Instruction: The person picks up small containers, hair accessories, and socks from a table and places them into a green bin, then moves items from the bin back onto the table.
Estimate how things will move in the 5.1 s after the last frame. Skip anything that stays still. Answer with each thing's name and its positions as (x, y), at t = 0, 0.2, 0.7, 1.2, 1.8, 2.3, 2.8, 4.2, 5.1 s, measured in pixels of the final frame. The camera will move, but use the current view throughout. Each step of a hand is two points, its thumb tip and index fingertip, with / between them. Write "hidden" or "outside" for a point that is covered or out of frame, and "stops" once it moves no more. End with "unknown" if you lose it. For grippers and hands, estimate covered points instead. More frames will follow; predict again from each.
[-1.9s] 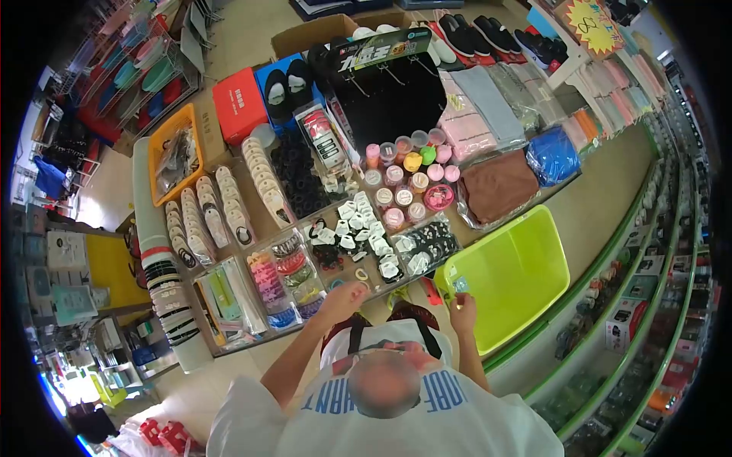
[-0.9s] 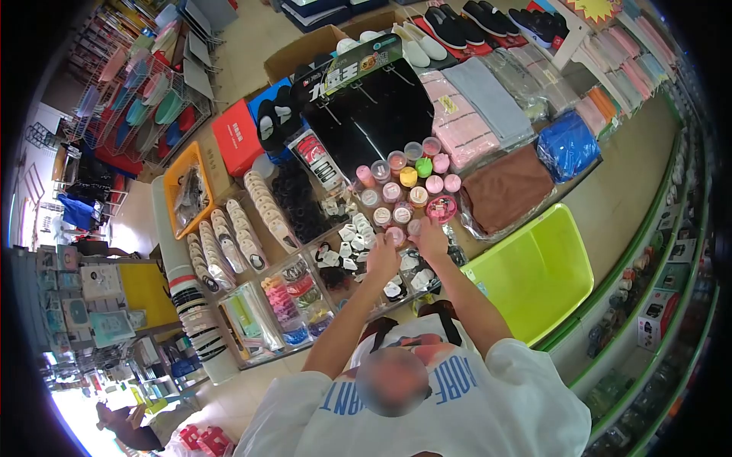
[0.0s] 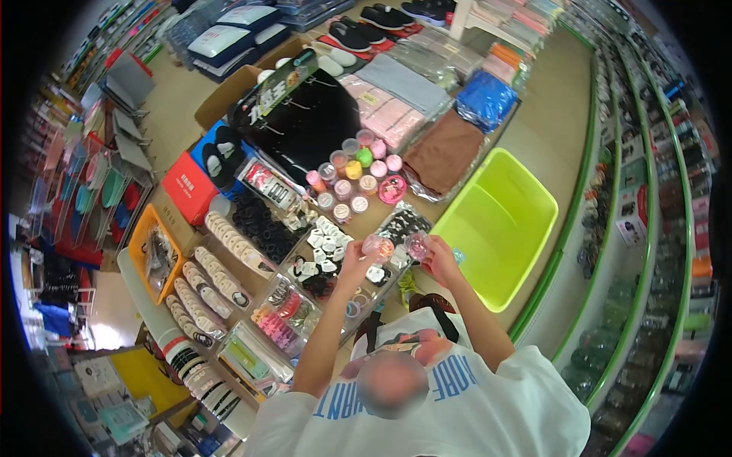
small jar of peach hair bands: (379, 247) (406, 263) (488, 241) (460, 229) (452, 231) stops
small clear jar with white label: (417, 246) (438, 275) (498, 254) (471, 236) (461, 240) stops
bag of black hair ties: (400, 228) (400, 228) (400, 228) (400, 228) (400, 228) (400, 228) (400, 228) (460, 255) (476, 267)
left hand: (375, 251)/(366, 242) (401, 266)/(397, 253) (487, 251)/(488, 231) (461, 234)/(460, 224) (478, 246)/(477, 241) (406, 270)/(404, 265) (381, 243)/(373, 234) (438, 276)/(430, 266) (482, 258)/(479, 255)
right hand: (426, 239)/(421, 239) (448, 270)/(442, 264) (490, 261)/(498, 250) (465, 241)/(475, 234) (456, 251)/(469, 239) (467, 248)/(476, 239) (401, 269)/(400, 270) (467, 265)/(463, 264) (477, 273)/(485, 280)

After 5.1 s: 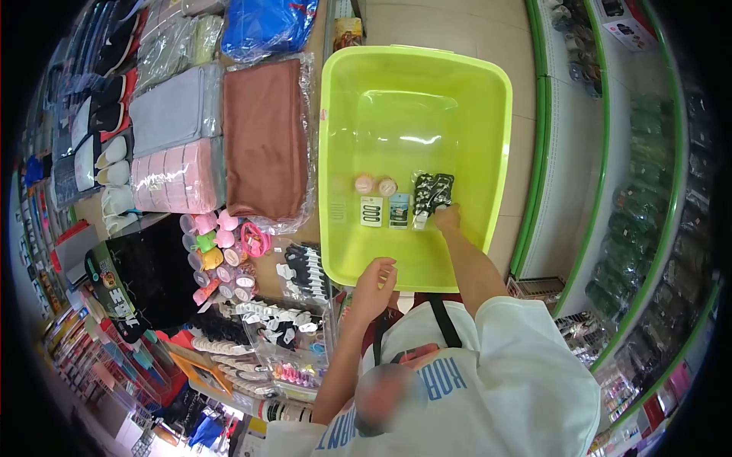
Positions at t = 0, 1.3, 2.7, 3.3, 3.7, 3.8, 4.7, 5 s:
pink-capped tube of orange bands: (205, 292) (205, 292) (205, 292) (203, 294) (202, 292) (202, 294) (188, 313) (251, 314)
left hand: (395, 273)/(392, 263) (307, 353)/(311, 353) (280, 367)/(279, 364) (287, 371)/(285, 368) (290, 372)/(289, 369) (291, 372)/(290, 369) (271, 363)/(270, 359) (212, 312)/(197, 308)
right hand: (436, 208)/(452, 206) (378, 253)/(376, 253) (203, 297)/(199, 289) (205, 306)/(196, 300) (203, 305)/(194, 296) (203, 306)/(194, 298) (190, 326)/(180, 312) (246, 325)/(237, 309)

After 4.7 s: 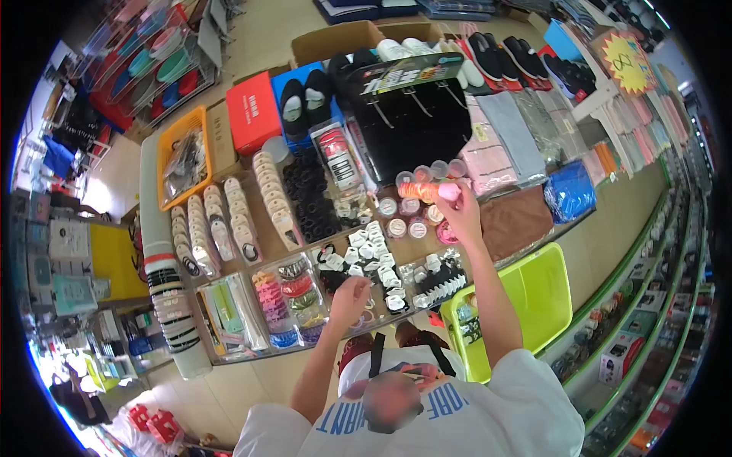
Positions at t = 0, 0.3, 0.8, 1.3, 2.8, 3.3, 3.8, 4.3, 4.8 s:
pink-capped tube of orange bands: (435, 192) (470, 264) (472, 320) (498, 343) (491, 297) stops
tall clear tube of hair bands: (405, 181) (405, 181) (412, 183) (486, 268) (486, 283) stops
small jar of colorful hair bands: (396, 227) (396, 227) (396, 227) (396, 227) (396, 227) (396, 227) (396, 227) (398, 231) (451, 288)
small jar of purple-pink hair bands: (417, 228) (417, 228) (417, 228) (417, 228) (417, 228) (417, 228) (417, 228) (420, 233) (482, 312)
left hand: (367, 287)/(366, 283) (412, 210)/(412, 191) (419, 187)/(409, 170) (491, 277)/(491, 257) (506, 318)/(507, 311) (446, 288)/(442, 284) (403, 238)/(395, 218) (407, 238)/(399, 221) (454, 286)/(449, 275)
right hand: (436, 199)/(445, 187) (473, 265)/(479, 253) (476, 322)/(481, 312) (501, 348)/(509, 343) (487, 297)/(495, 292) (492, 319)/(503, 315) (430, 249)/(435, 224) (422, 244)/(427, 224) (474, 320)/(493, 304)

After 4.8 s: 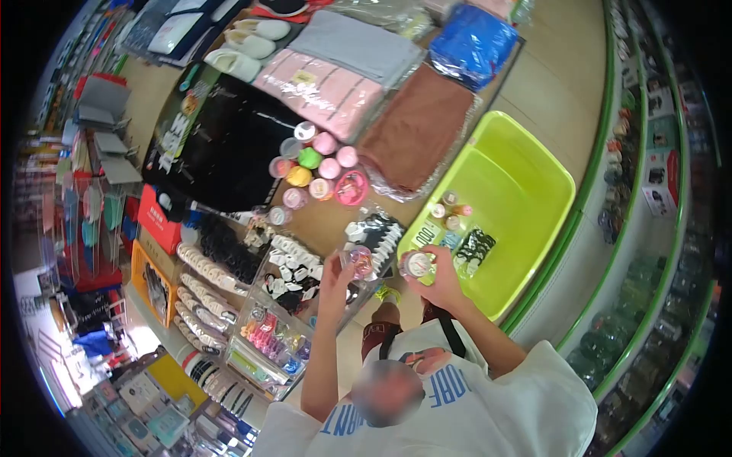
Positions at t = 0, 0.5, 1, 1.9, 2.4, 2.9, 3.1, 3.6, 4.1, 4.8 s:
small jar of colorful hair bands: (359, 263) (476, 247) (473, 240) (468, 230) stops
small jar of purple-pink hair bands: (416, 265) (494, 226) (476, 209) stops
yellow-capped tube: (299, 176) (299, 176) (299, 176) (299, 176) (299, 176) (299, 176) (299, 176) (299, 176) (284, 184) (361, 270)
green-capped tube: (309, 158) (309, 158) (309, 158) (309, 158) (309, 158) (309, 158) (309, 158) (309, 158) (295, 161) (440, 273)
left hand: (351, 266)/(347, 252) (479, 257)/(475, 242) (471, 230)/(470, 225) (482, 260)/(480, 253) (377, 310)/(374, 311) (309, 300)/(308, 295) (281, 225)/(273, 217) (292, 180)/(287, 174) (276, 186)/(270, 185) (327, 263)/(330, 261)
right hand: (410, 281)/(422, 250) (486, 227)/(499, 220) (475, 216)/(480, 199) (475, 231)/(479, 228) (476, 271)/(477, 270) (414, 270)/(417, 267) (328, 204)/(337, 202) (302, 157)/(303, 151) (291, 156)/(296, 149) (475, 268)/(467, 271)

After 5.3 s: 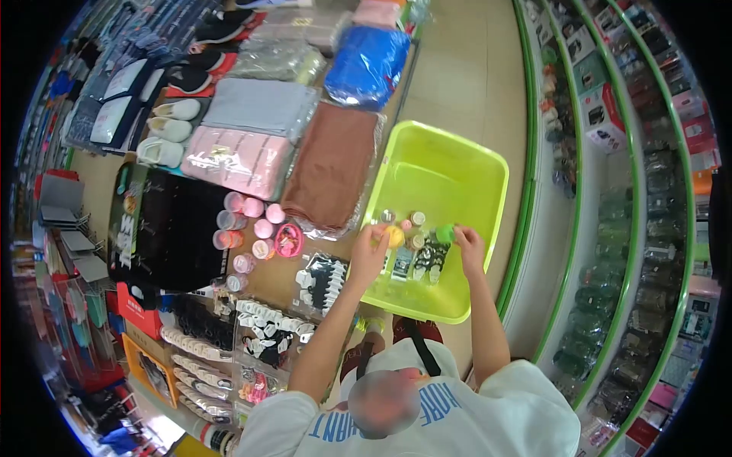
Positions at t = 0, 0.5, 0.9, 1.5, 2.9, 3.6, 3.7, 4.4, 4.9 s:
yellow-capped tube: (393, 236) (403, 196) hidden hidden (389, 204) stops
green-capped tube: (444, 234) (413, 200) (405, 199) (413, 202) stops
white card of black hair clips: (198, 285) (198, 285) (198, 285) (198, 285) (198, 285) (198, 285) (198, 285) (185, 303) (293, 357)
left hand: (386, 235)/(384, 232) (405, 191)/(404, 187) (396, 196)/(395, 192) (403, 203)/(393, 187) (286, 395)/(284, 391) (231, 388)/(228, 384) (237, 389)/(235, 385) (210, 351)/(208, 349) (210, 303)/(208, 300)
right hand: (456, 230)/(454, 232) (418, 199)/(418, 201) (405, 200)/(407, 200) (408, 200)/(409, 196) (278, 326)/(276, 323) (194, 296)/(185, 289) (191, 294)/(183, 290) (182, 312)/(179, 309) (284, 367)/(284, 353)

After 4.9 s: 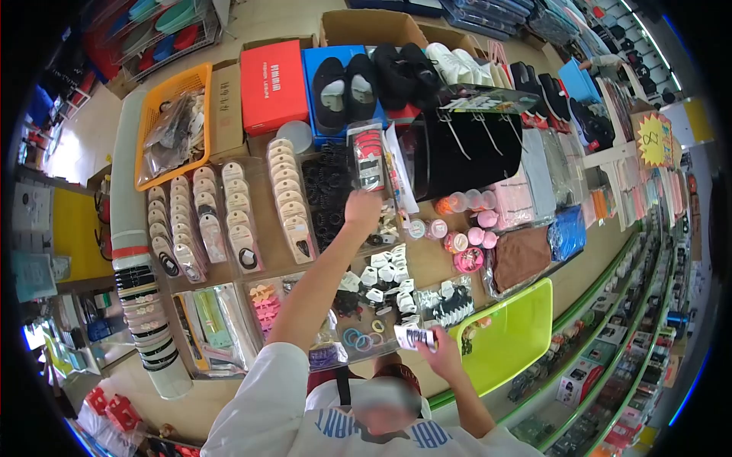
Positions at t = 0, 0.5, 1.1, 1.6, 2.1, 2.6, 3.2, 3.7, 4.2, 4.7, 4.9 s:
white card of black hair clips: (415, 338) (437, 353) (498, 363) (489, 344) (486, 337) stops
small packet of hair accessories: (377, 218) (373, 218) (490, 342) (493, 333) (486, 320) (480, 330) (480, 330) (480, 330) (480, 330) hidden hidden
left hand: (375, 207)/(375, 203) (365, 215)/(370, 214) (502, 348)/(500, 341) (493, 339)/(495, 336) (486, 328)/(486, 322) (505, 349)/(504, 345) (477, 372)/(475, 368) (414, 392)/(413, 386) (413, 353)/(415, 355) (445, 307)/(447, 307) (423, 300)/(421, 298)
right hand: (418, 343)/(429, 333) (443, 357)/(449, 349) (505, 364)/(505, 363) (490, 345)/(492, 343) (484, 338)/(492, 337) (481, 335)/(486, 336) (471, 358)/(472, 359) (471, 373)/(470, 373) (464, 365)/(463, 365) (463, 353)/(461, 354) (468, 345)/(467, 345)

